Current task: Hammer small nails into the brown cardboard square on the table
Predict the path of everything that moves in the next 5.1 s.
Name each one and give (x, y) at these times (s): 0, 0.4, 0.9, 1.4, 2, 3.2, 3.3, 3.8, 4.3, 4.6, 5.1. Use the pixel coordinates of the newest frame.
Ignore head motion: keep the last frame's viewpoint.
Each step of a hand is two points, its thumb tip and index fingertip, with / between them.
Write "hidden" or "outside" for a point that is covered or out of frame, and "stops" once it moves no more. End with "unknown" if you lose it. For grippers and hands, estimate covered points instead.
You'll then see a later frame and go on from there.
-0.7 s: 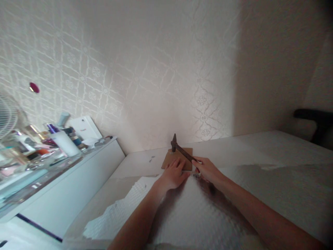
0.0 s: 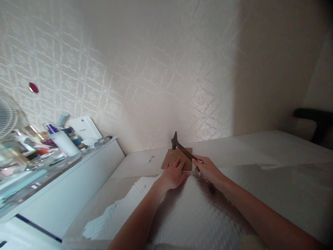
small dark hammer: (183, 149) (183, 149) (182, 151) (183, 149) (183, 151) (178, 152) (179, 151) (179, 146) (176, 150) (177, 143) (181, 149)
right hand: (193, 159)/(188, 158) (193, 159)/(188, 158) (192, 160)/(187, 158) (192, 160)/(187, 157) (193, 160)/(188, 159) (189, 162)/(183, 159) (189, 162)/(183, 159) (192, 161)/(189, 152) (190, 163)/(188, 158) (186, 162)/(184, 156) (195, 163)/(193, 156)

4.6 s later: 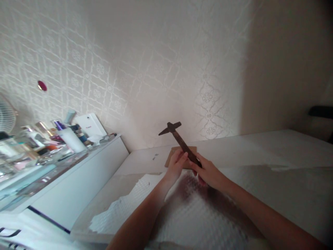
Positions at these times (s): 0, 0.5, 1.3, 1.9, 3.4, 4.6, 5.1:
small dark hammer: (181, 142) (186, 147) (185, 152) stops
brown cardboard square: (182, 158) (178, 157) (174, 160) stops
left hand: (188, 153)/(191, 151) (197, 173)/(196, 162) (185, 174)/(189, 164) stops
right hand: (191, 161)/(188, 155) (200, 162)/(197, 155) (198, 165)/(195, 157) stops

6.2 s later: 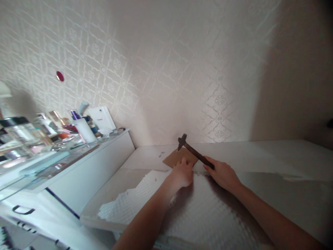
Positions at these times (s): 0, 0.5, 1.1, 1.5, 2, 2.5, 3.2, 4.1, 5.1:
small dark hammer: (193, 151) (193, 151) (192, 151) (200, 145) (210, 147) (227, 144) (218, 151) (222, 158) (222, 158)
brown cardboard square: (181, 158) (181, 158) (181, 158) (185, 160) (193, 160) (193, 160) (193, 160) (192, 160) (188, 167)
small metal nail: hidden hidden hidden hidden hidden hidden hidden (177, 151) (182, 157)
left hand: (192, 174)/(195, 165) (191, 173)/(195, 165) (191, 172)/(193, 165) (175, 161)/(172, 161) (161, 155)/(163, 153) (159, 156)/(159, 155) (159, 157)/(160, 156) (176, 151)/(176, 153) (182, 158)/(182, 159)
right hand: (205, 165)/(202, 156) (205, 165)/(202, 157) (206, 166)/(201, 157) (206, 160)/(203, 157) (210, 157)/(210, 157) (219, 154)/(220, 154) (218, 163)/(219, 165) (199, 171)/(198, 158) (196, 180)/(193, 172)

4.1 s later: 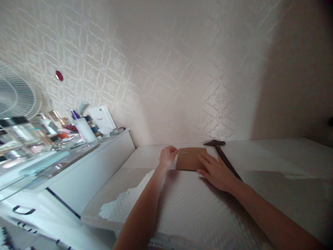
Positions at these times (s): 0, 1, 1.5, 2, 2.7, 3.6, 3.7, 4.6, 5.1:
small dark hammer: (222, 155) (222, 155) (222, 155) (222, 155) (220, 151) (208, 136) (206, 135) (206, 144) (201, 147)
brown cardboard square: (193, 159) (189, 166) (189, 166) (189, 166) (192, 165) (191, 156) (190, 156) stops
small metal nail: (177, 150) (183, 156) (182, 157) (183, 157) hidden (187, 148) stops
left hand: (177, 150)/(177, 152) (182, 157)/(182, 158) (182, 156)/(181, 158) (182, 157)/(181, 158) (191, 166)/(193, 162) (191, 171)/(199, 160) (191, 170)/(198, 159) (186, 171)/(187, 163) (186, 171)/(188, 164)
right hand: (200, 170)/(199, 157) (197, 179)/(194, 171) (198, 179)/(194, 170) (198, 179)/(194, 170) (217, 160)/(218, 153) (219, 148)/(219, 140) (212, 152)/(212, 141) (217, 158)/(215, 153) (213, 161)/(210, 157)

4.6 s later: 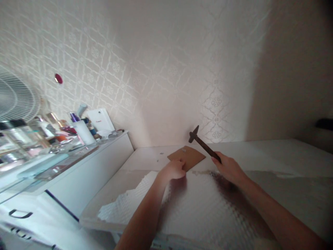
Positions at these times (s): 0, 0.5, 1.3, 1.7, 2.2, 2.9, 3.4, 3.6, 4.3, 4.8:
small dark hammer: (203, 145) (198, 149) (199, 151) (199, 149) (199, 151) (200, 148) stops
right hand: (213, 159)/(212, 155) (210, 162)/(207, 158) stops

